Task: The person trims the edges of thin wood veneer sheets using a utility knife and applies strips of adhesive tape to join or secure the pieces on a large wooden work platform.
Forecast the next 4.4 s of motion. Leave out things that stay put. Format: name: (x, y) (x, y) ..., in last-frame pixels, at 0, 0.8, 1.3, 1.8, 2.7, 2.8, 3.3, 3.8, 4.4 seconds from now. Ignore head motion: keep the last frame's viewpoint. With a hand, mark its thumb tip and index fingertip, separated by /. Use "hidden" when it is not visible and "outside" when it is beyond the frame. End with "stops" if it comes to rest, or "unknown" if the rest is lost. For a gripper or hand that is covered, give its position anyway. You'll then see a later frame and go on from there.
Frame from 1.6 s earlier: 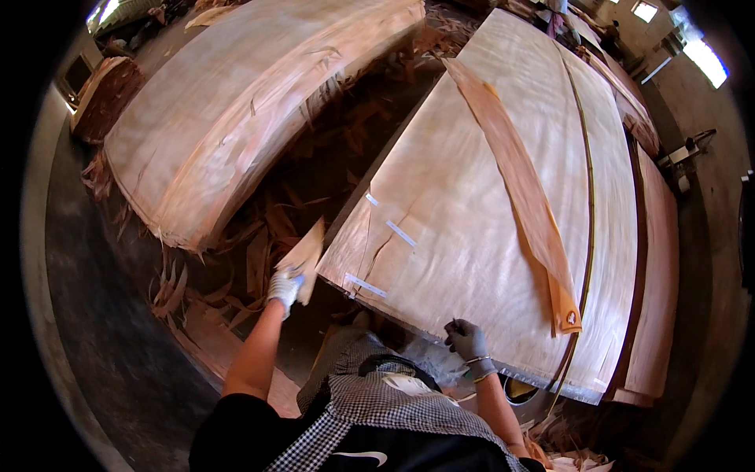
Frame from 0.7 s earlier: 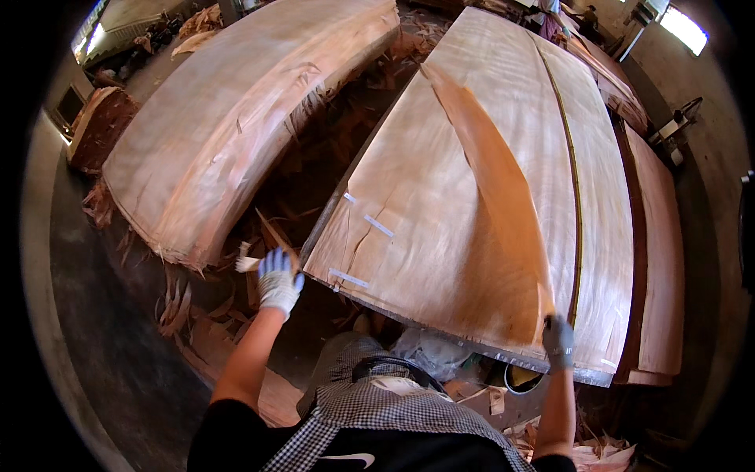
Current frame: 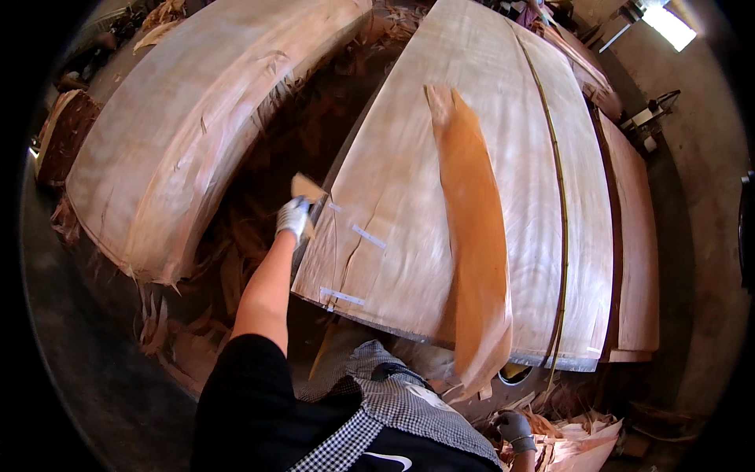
long orange veneer strip: (475, 230) (452, 226) (511, 272) (591, 370) (623, 464) hidden hidden hidden hidden
black utility knife: (513, 289) (489, 260) (545, 302) hidden hidden hidden hidden hidden hidden
left hand: (304, 206)/(297, 202) (301, 367)/(290, 359) (301, 397)/(298, 391) (297, 388)/(292, 383) (396, 399)/(388, 392) (415, 397)/(407, 390) (406, 403)/(399, 395) (370, 387)/(360, 380) (344, 403)/(337, 398)
right hand: (498, 422)/(496, 416) (478, 271)/(486, 266) (533, 305)/(532, 303) (551, 394)/(556, 387) (542, 422)/(545, 415) (544, 424)/(547, 417) (543, 425)/(545, 419) (535, 413)/(536, 407) (545, 365)/(548, 359)

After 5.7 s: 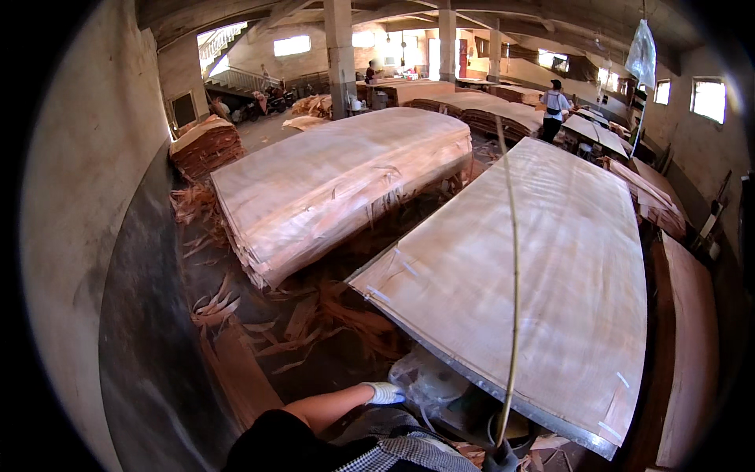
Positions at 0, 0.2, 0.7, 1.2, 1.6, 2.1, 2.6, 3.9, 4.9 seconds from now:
long bamboo stick: (517, 283) (437, 277) (293, 272) (291, 258) (310, 255) (318, 258) (319, 266) (448, 385) (463, 396)
large taped veneer sheet: (537, 260) (537, 260) (537, 260) (537, 260) (537, 260) (522, 241) (500, 257) (520, 242) (496, 253)
left hand: (402, 402)/(402, 400) (396, 359)/(397, 355) (360, 269)/(361, 266) (358, 287)/(357, 289) (370, 292)/(367, 292) (367, 281)/(364, 285) (369, 276)/(368, 278) (378, 247)/(384, 247) (394, 320)/(398, 302)
right hand: (488, 452)/(493, 441) (451, 446)/(453, 439) (401, 447)/(403, 443) (394, 445)/(397, 441) (395, 447)/(400, 441) (396, 450)/(399, 442) (383, 450)/(389, 448) outside outside

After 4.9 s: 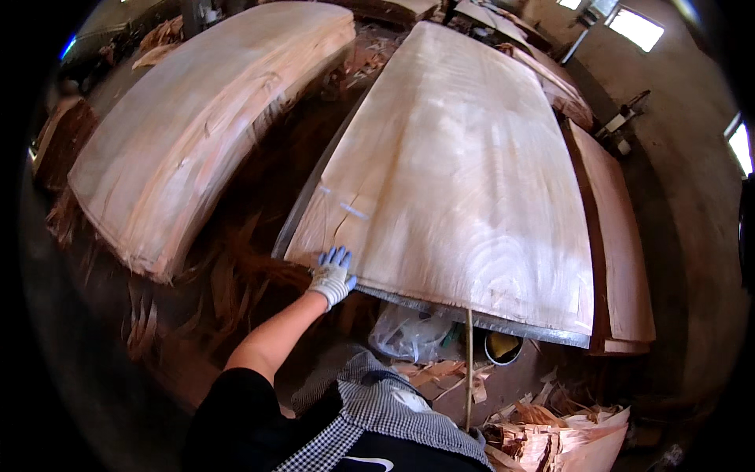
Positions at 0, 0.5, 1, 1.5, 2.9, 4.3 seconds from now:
long bamboo stick: (470, 342) (448, 311) (523, 301) (607, 322) hidden hidden
large taped veneer sheet: (454, 171) (471, 165) (545, 218) (574, 221) (635, 263) (626, 276)
black utility knife: hidden hidden (524, 323) (600, 351) (673, 331) (639, 347)
left hand: (351, 279)/(346, 254) (375, 290)/(367, 259) (468, 288)/(477, 263) (574, 305)/(584, 292) (601, 338)/(602, 342) (598, 339)/(592, 339)
right hand: (457, 423)/(459, 428) (440, 322)/(440, 330) (525, 313)/(516, 318) (611, 329)/(606, 331) (670, 329)/(669, 331) (637, 345)/(638, 346)

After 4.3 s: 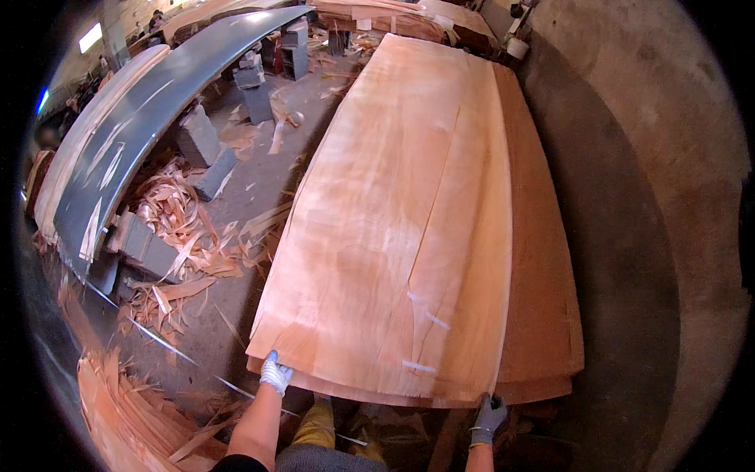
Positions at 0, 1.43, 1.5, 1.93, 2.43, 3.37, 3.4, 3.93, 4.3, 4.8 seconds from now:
long bamboo stick: hidden hidden hidden hidden hidden (436, 394) (439, 392) (541, 405) (564, 396) (559, 395)
large taped veneer sheet: (401, 218) (390, 235) (377, 243) (387, 279) (391, 296) (421, 253) (424, 249) (442, 254) (460, 257) (467, 232)
black utility knife: (494, 402) (506, 388) (505, 386) (514, 388) (505, 391) hidden hidden hidden hidden hidden
left hand: (272, 350)/(279, 349) (268, 350)/(277, 347) (265, 354)/(273, 352) (280, 349)/(284, 353) (270, 350)/(272, 351) (352, 383)/(355, 371) (351, 383)/(354, 371) (346, 385)/(345, 369) stops
right hand: (489, 397)/(492, 399) (501, 377)/(508, 375) (498, 380)/(504, 376) (510, 386)/(517, 377) (499, 391)/(505, 380) (425, 421)/(429, 419) (428, 410)/(432, 408) (530, 432)/(537, 433) (561, 414)/(566, 414) (552, 431)/(558, 428)

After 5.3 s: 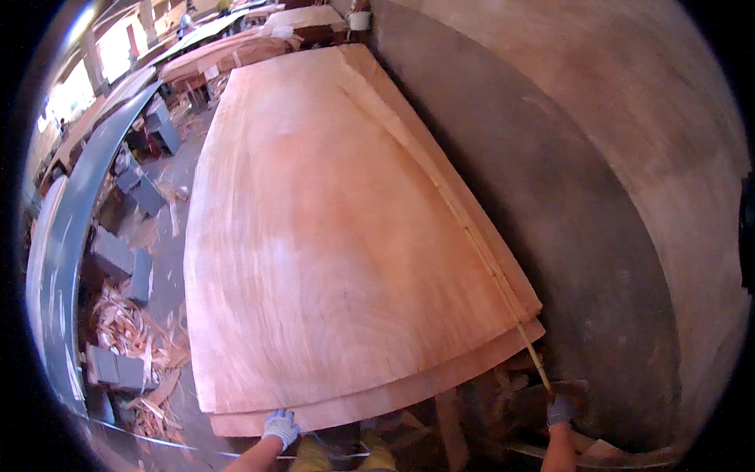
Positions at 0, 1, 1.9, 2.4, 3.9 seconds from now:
long bamboo stick: (490, 269) (474, 252) (453, 286) (312, 282) (317, 280)
large taped veneer sheet: (342, 236) (338, 213) (316, 217) (316, 217) (357, 262)
black utility knife: hidden hidden hidden (353, 426) (428, 364)
left hand: (298, 426)/(291, 414) (303, 434)/(299, 429) (286, 445)/(286, 441) (328, 425)/(339, 431) (348, 433)/(349, 433)
right hand: (552, 404)/(557, 402) (526, 419)/(535, 416) (491, 442)/(501, 436) (347, 428)/(345, 422) (400, 348)/(407, 341)

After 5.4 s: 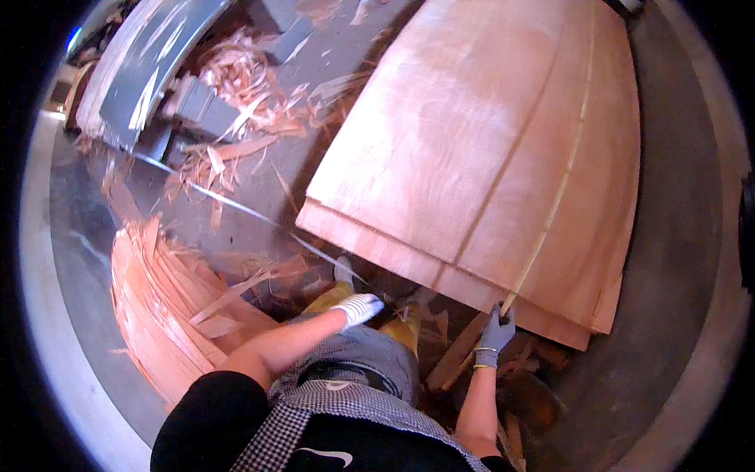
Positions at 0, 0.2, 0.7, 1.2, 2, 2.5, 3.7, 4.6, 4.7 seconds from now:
long bamboo stick: (566, 177) (531, 163) (493, 153) (522, 156) outside (165, 20) (121, 48) (85, 99) (82, 99)
black utility knife: (504, 317) (476, 311) (473, 297) (498, 310) (278, 153) (188, 96) (119, 108) (92, 121) (92, 119)
long white tape strip: (250, 212) (250, 212) (274, 216) (255, 207) hidden hidden hidden hidden hidden
left hand: (381, 306)/(377, 305) (325, 298)/(323, 299) (360, 304)/(353, 296) (319, 269)/(322, 266) (181, 185)/(187, 185) (128, 154)/(132, 153) (103, 120)/(106, 114) (78, 152)/(80, 151) (75, 146)/(78, 145)
right hand: (499, 305)/(499, 305) (467, 300)/(468, 301) (462, 287)/(460, 293) (489, 297)/(487, 303) (272, 111)/(274, 122) (185, 92)/(187, 97) (120, 106)/(120, 109) (91, 123)/(92, 123) (91, 121)/(92, 121)

